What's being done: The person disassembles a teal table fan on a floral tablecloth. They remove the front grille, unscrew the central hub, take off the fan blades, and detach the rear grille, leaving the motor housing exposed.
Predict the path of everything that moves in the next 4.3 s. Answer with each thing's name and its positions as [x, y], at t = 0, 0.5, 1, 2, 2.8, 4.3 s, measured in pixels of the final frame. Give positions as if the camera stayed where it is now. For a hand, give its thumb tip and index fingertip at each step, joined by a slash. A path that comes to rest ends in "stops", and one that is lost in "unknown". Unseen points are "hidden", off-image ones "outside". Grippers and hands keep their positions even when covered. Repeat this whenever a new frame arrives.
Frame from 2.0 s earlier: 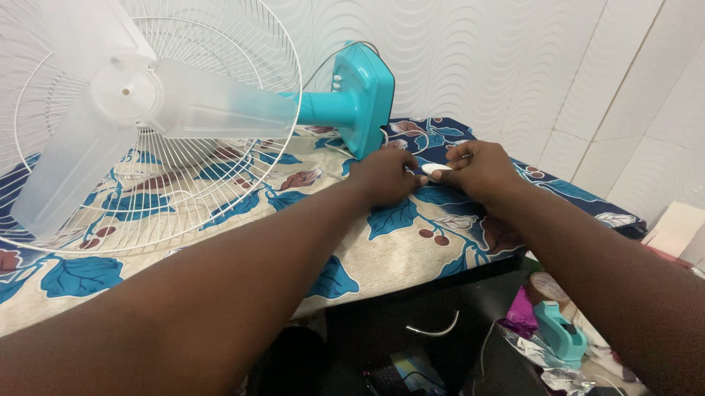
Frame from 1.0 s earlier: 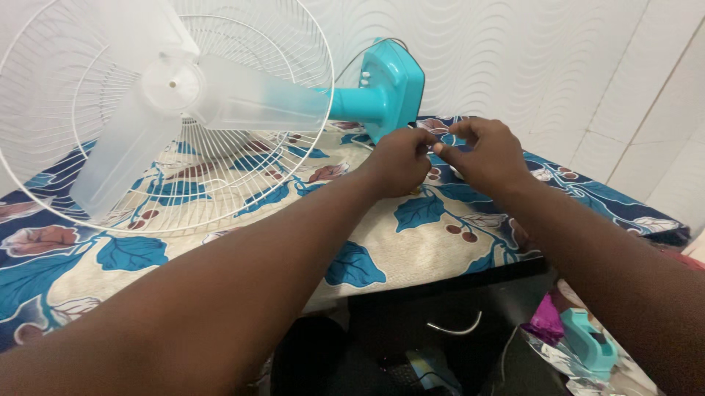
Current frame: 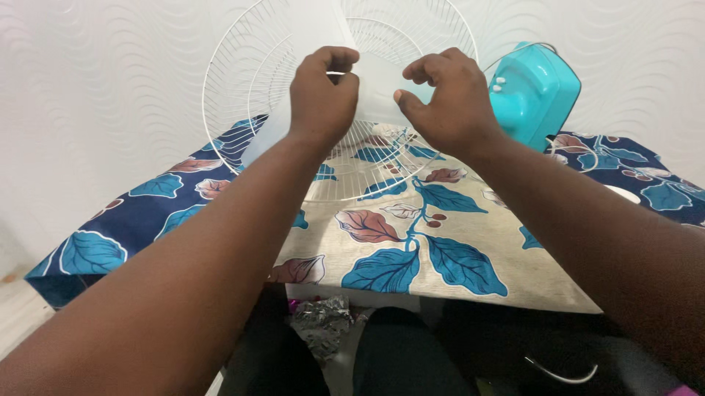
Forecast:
translucent three-blade fan propeller: [358, 79] [326, 76] [325, 76] [329, 54] [436, 46] [590, 100]
left hand: [352, 77]/[355, 59] [282, 108]/[272, 105] [275, 104]/[274, 121] [271, 78]/[274, 101] [367, 66]/[362, 89] [510, 100]/[489, 111]
right hand: [401, 98]/[410, 77] [370, 102]/[391, 49] [394, 82]/[407, 70] [408, 56]/[416, 55] [518, 48]/[527, 52] [675, 113]/[681, 125]

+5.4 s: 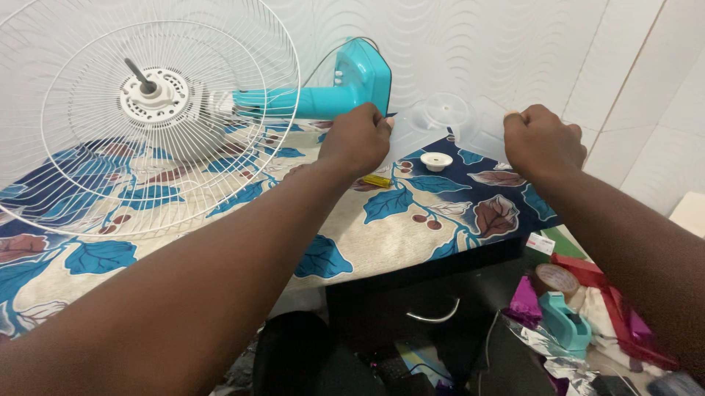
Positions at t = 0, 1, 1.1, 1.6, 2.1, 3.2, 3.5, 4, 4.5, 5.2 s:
translucent three-blade fan propeller: [446, 112] [451, 138] [448, 139] [438, 143] [435, 149] [422, 153] stops
left hand: [391, 120]/[379, 129] [397, 139]/[389, 142] [394, 139]/[386, 143] [381, 143]/[372, 147] [369, 148]/[357, 150] [315, 187]/[330, 177] [327, 165]/[334, 156] [225, 128]/[229, 123] [162, 128]/[161, 126] [139, 135]/[120, 110]
right hand: [513, 118]/[521, 127] [511, 141]/[526, 147] [509, 142]/[523, 149] [505, 147]/[519, 154] [506, 151]/[524, 158] [383, 128]/[395, 123] [332, 114]/[343, 106] [258, 108]/[269, 92] [199, 125]/[209, 98] [171, 125]/[174, 80]

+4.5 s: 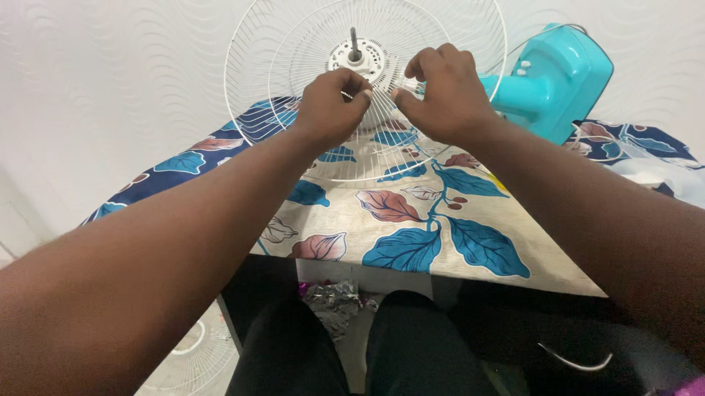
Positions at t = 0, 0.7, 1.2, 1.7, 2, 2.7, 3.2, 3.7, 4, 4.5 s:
left hand: [367, 96]/[364, 94] [344, 99]/[337, 75] [350, 87]/[332, 54] [351, 87]/[333, 58] [350, 87]/[333, 59] [349, 90]/[336, 65] [348, 90]/[334, 67] [347, 91]/[337, 72] [342, 90]/[342, 77] [342, 68]/[349, 41]
right hand: [399, 98]/[415, 74] [367, 95]/[381, 54] [363, 73]/[368, 45] [366, 73]/[367, 43] [366, 74]/[365, 43] [368, 66]/[360, 42] [370, 66]/[375, 49] [371, 64]/[376, 55] [372, 63]/[374, 54] [378, 65]/[376, 61]

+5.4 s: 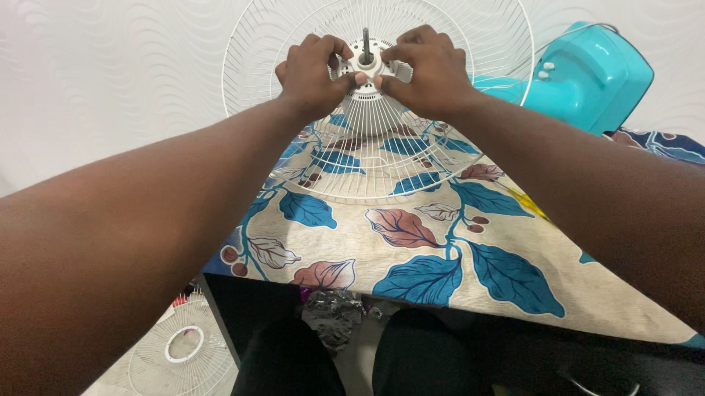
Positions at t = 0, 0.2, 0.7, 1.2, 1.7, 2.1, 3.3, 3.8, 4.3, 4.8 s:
left hand: [363, 83]/[348, 61] [362, 83]/[347, 59] [358, 86]/[345, 66] [355, 86]/[346, 69] [358, 87]/[352, 49] [359, 87]/[348, 73] [356, 86]/[348, 51] [356, 85]/[348, 67] [356, 87]/[349, 48] [350, 92]/[346, 55]
right hand: [380, 86]/[387, 60] [376, 86]/[388, 60] [378, 80]/[383, 53] [386, 73]/[390, 57] [388, 79]/[388, 64] [387, 80]/[391, 57] [386, 86]/[393, 59] stops

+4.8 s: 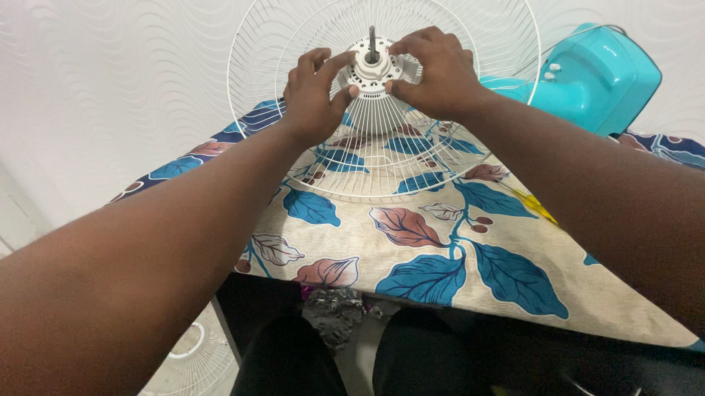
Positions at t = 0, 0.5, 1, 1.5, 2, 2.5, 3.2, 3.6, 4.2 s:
left hand: [356, 94]/[353, 57] [356, 93]/[353, 73] [356, 95]/[351, 55] [357, 93]/[354, 72] [355, 94]/[350, 61] [356, 95]/[353, 69] [358, 95]/[356, 63] [358, 96]/[355, 56] [359, 94]/[355, 68]

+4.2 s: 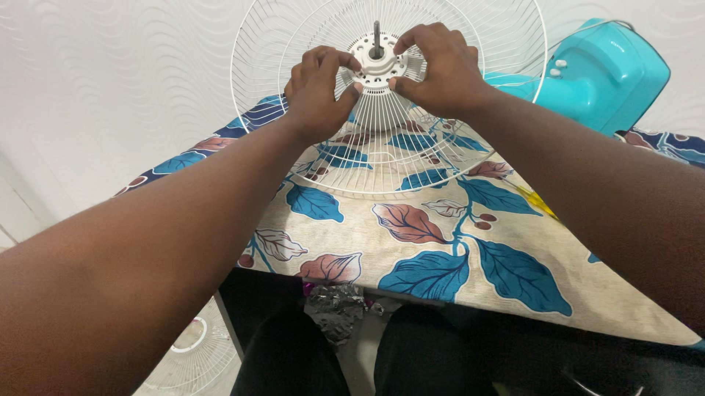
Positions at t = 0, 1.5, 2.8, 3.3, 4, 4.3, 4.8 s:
left hand: [359, 92]/[355, 66] [358, 94]/[351, 53] [359, 95]/[356, 63] [360, 94]/[356, 67] [359, 94]/[352, 57] [358, 93]/[352, 66] [357, 94]/[349, 53]

